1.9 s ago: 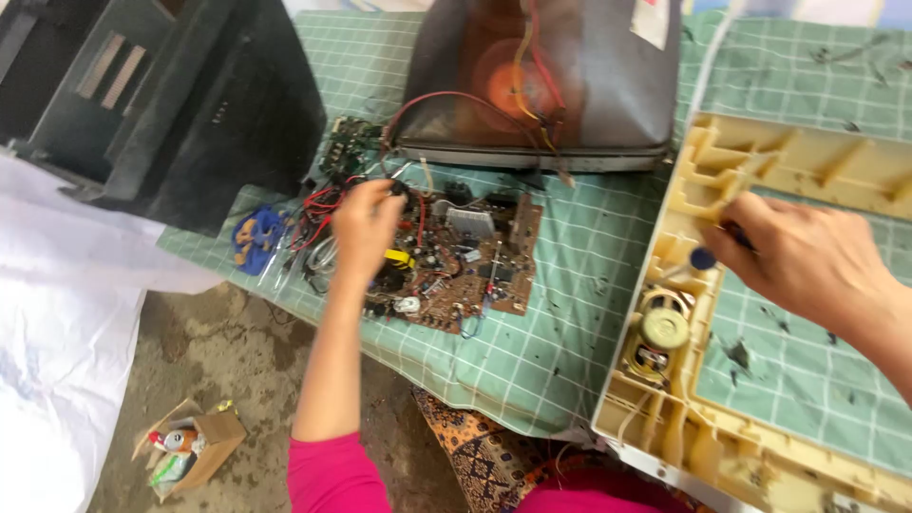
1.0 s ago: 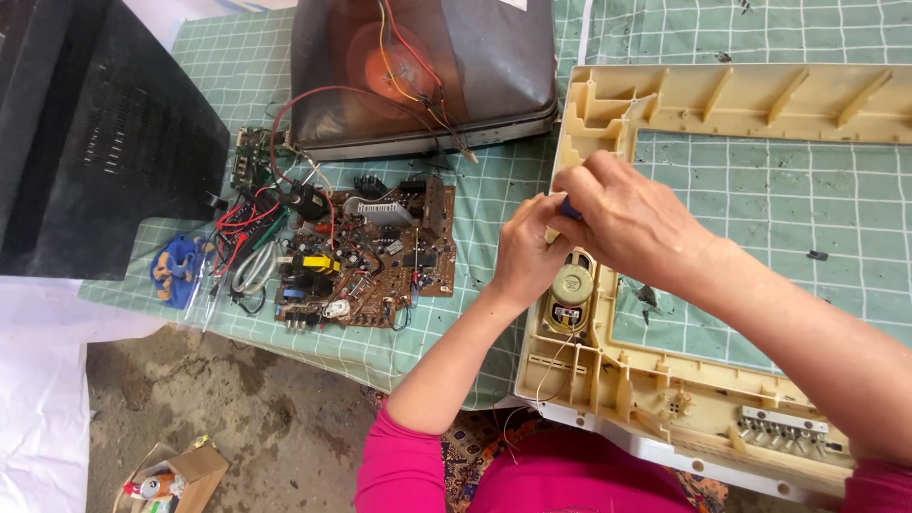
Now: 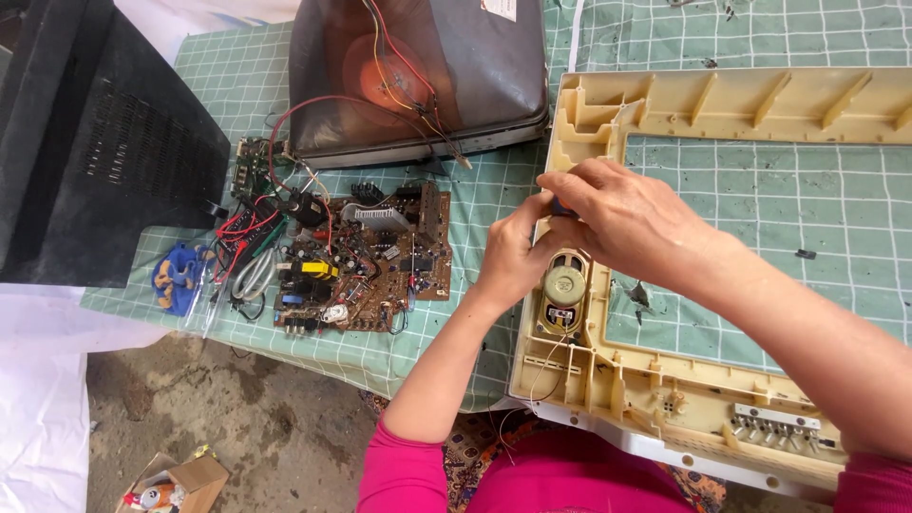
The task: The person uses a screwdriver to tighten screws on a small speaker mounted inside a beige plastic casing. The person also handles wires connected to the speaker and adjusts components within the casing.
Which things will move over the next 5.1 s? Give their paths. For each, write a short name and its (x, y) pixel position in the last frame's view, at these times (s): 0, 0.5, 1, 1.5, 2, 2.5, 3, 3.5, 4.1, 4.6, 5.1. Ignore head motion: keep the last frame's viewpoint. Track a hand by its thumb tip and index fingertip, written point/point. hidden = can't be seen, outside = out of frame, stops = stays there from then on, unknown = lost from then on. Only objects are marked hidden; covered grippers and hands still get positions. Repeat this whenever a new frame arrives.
left hand: (561, 224)/(563, 200) (565, 224)/(569, 205) (570, 218)/(561, 208) (571, 217)/(554, 200) (580, 221)/(567, 204) (583, 217)/(568, 211) (570, 221)/(567, 201) (575, 220)/(578, 206) (573, 217)/(571, 202) (583, 225)/(586, 187) (572, 217)/(572, 178)
right hand: (553, 224)/(545, 182) (554, 227)/(532, 182) (555, 225)/(549, 178) (554, 231)/(535, 186) (548, 234)/(538, 186) (552, 231)/(530, 188) (559, 224)/(542, 172) (566, 227)/(539, 177) (559, 227)/(547, 174) (580, 218)/(553, 160) (572, 226)/(561, 169)

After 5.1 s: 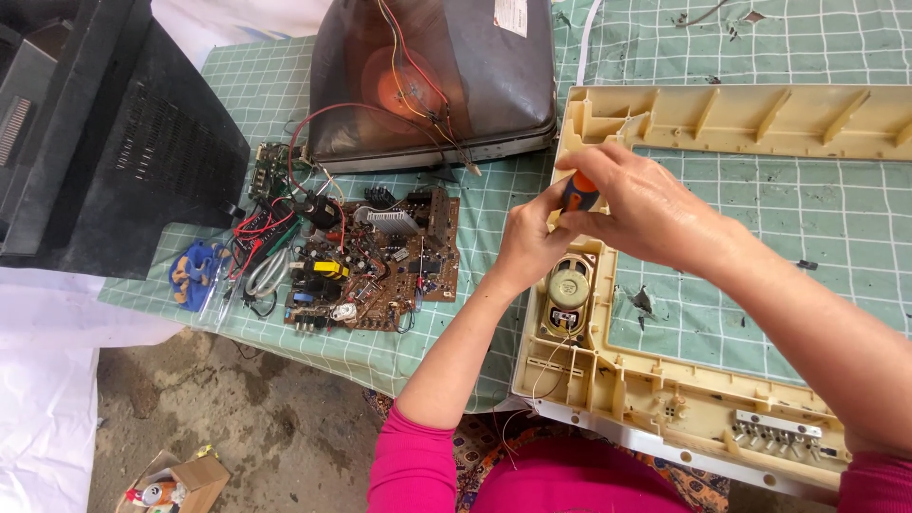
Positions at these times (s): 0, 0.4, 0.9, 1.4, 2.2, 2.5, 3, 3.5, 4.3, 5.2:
blue and orange screwdriver: (577, 195) (580, 191) (573, 193) (576, 191) (577, 200) (583, 195) (578, 202) (581, 198) (581, 199) (787, 193)
left hand: (576, 219)/(576, 181) (584, 215)/(580, 178) (577, 217)/(572, 177) (577, 209)/(576, 186) (588, 225)/(585, 190) (578, 218)/(577, 195) (584, 221)/(586, 206) (577, 223)/(583, 213) (562, 245)/(571, 203) (642, 277)/(641, 276)
right hand: (574, 225)/(565, 170) (574, 211)/(568, 169) (578, 209)/(557, 161) (571, 211)/(560, 172) (575, 217)/(554, 175) (569, 219)/(560, 158) (579, 219)/(554, 166) (573, 225)/(563, 160) (577, 221)/(566, 166) (794, 184)/(828, 117)

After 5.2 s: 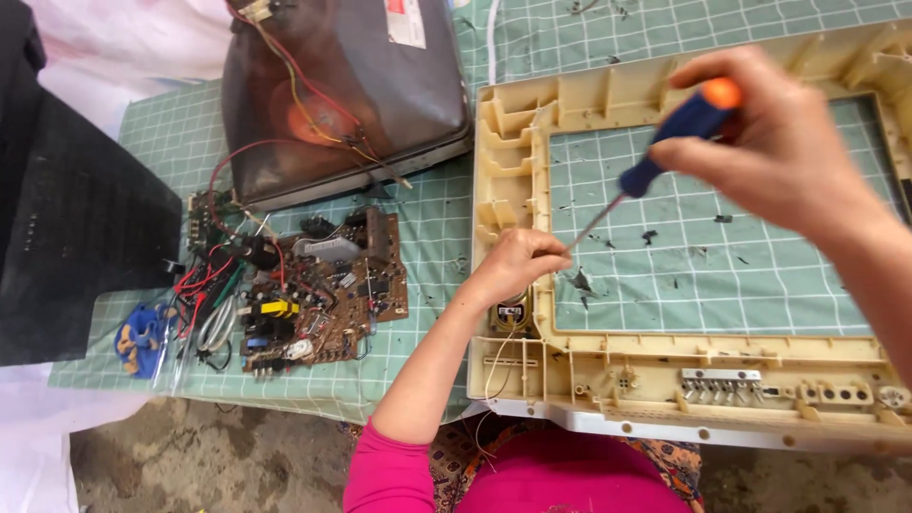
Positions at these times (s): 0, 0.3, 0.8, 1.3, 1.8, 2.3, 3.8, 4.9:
blue and orange screwdriver: (656, 164) (805, 127) (816, 152) (719, 176) (536, 262) (544, 279) (514, 309) hidden
left hand: (568, 260)/(568, 260) (587, 251)/(589, 243) (620, 254)/(632, 247) (486, 274)/(480, 251) (479, 332)/(465, 300) (482, 330)/(475, 302) (516, 336)/(509, 290) (524, 335)/(514, 303)
right hand: (659, 155)/(672, 89) (842, 90)/(887, 40) (838, 132)/(890, 70) (753, 155)/(773, 109) (542, 273)/(539, 230) (548, 293)/(543, 258) (509, 335)/(495, 298) (530, 328)/(489, 346)

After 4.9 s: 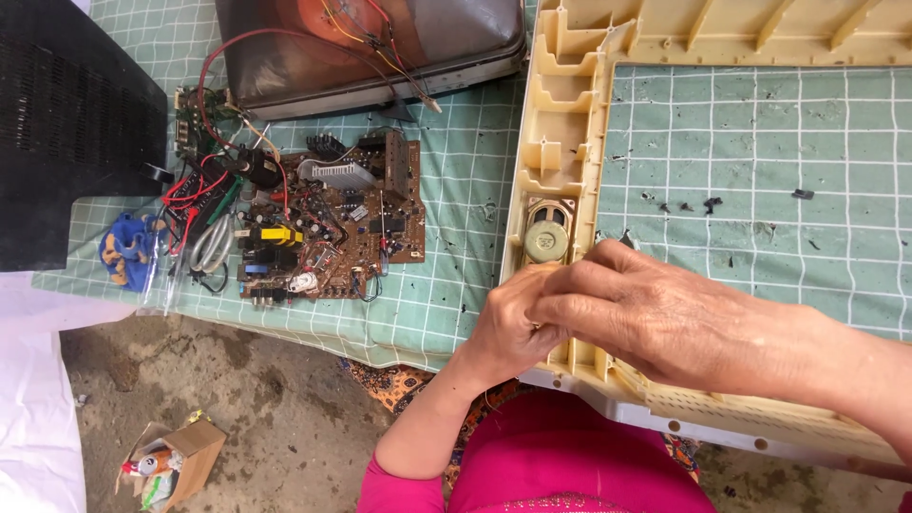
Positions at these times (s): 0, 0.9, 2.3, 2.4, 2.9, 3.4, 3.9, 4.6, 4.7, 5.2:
blue and orange screwdriver: hidden hidden hidden hidden hidden (593, 305) (590, 307) (602, 268) (599, 270) (585, 281)
left hand: (585, 320)/(575, 278) (576, 309)/(572, 278) (588, 311)/(569, 290) (584, 317)/(574, 278) (544, 310)/(541, 276) (543, 312)/(541, 279) (542, 311)/(539, 278) (597, 308)/(574, 268) (597, 306)/(571, 272) (589, 314)/(578, 272)
right hand: (604, 320)/(552, 336) (557, 308)/(575, 299) (569, 328)/(548, 307) (576, 318)/(555, 300) (581, 303)/(580, 288) (586, 313)/(589, 293) (589, 312)/(582, 292) (577, 313)/(573, 273) (593, 296)/(567, 280) (571, 333)/(549, 302)

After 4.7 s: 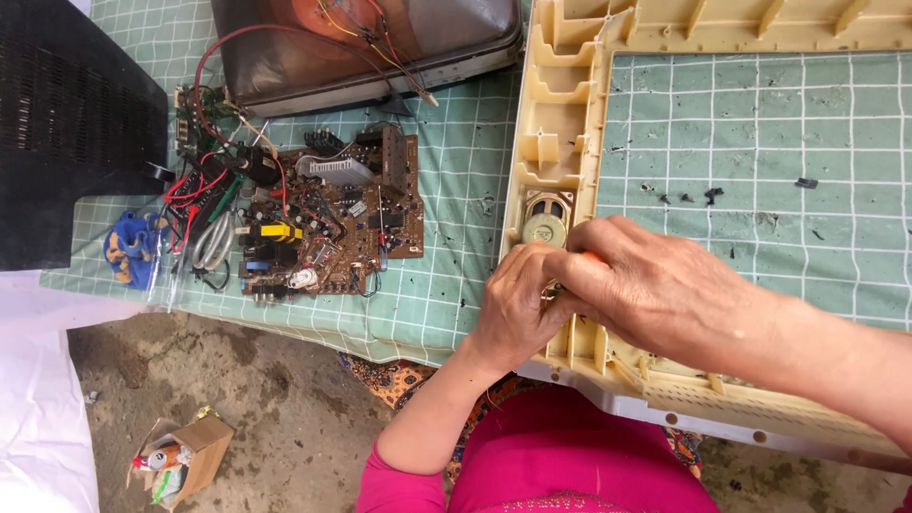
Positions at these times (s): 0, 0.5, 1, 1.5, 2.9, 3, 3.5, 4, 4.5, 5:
blue and orange screwdriver: (593, 262) (578, 273) hidden hidden hidden hidden hidden (577, 295) hidden hidden
left hand: (591, 298)/(565, 264) (583, 306)/(573, 264) (583, 308)/(577, 265) (584, 310)/(572, 261) (588, 313)/(579, 257) (590, 310)/(575, 258) (587, 307)/(575, 266) (584, 301)/(573, 269) (599, 321)/(581, 265) (597, 316)/(576, 266)
right hand: (588, 288)/(560, 272) (565, 326)/(542, 294) (581, 312)/(534, 291) (568, 320)/(532, 288) (586, 321)/(530, 289) (570, 325)/(533, 286) (572, 322)/(541, 281) (568, 330)/(540, 269) (558, 318)/(541, 275) (566, 317)/(536, 270)

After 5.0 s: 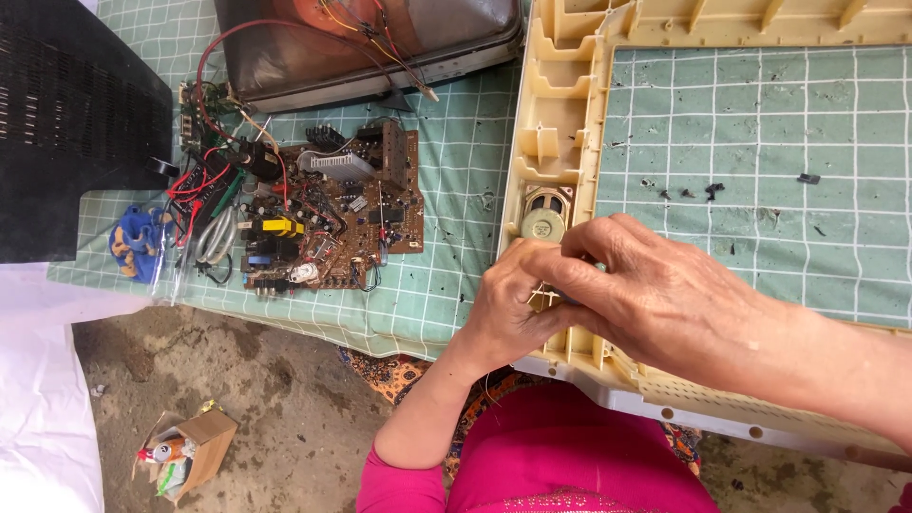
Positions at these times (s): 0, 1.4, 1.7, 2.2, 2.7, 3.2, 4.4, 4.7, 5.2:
left hand: (592, 311)/(570, 260) (584, 305)/(564, 279) (583, 307)/(567, 279) (581, 305)/(570, 287) (592, 308)/(576, 259) (594, 309)/(579, 242) (586, 301)/(569, 270) (581, 309)/(573, 272) (585, 303)/(575, 257)
right hand: (559, 311)/(529, 264) (569, 317)/(525, 274) (579, 308)/(530, 267) (584, 313)/(521, 281) (559, 320)/(535, 254) (583, 319)/(538, 292) (587, 314)/(525, 261) (565, 324)/(532, 257) (562, 320)/(535, 260)

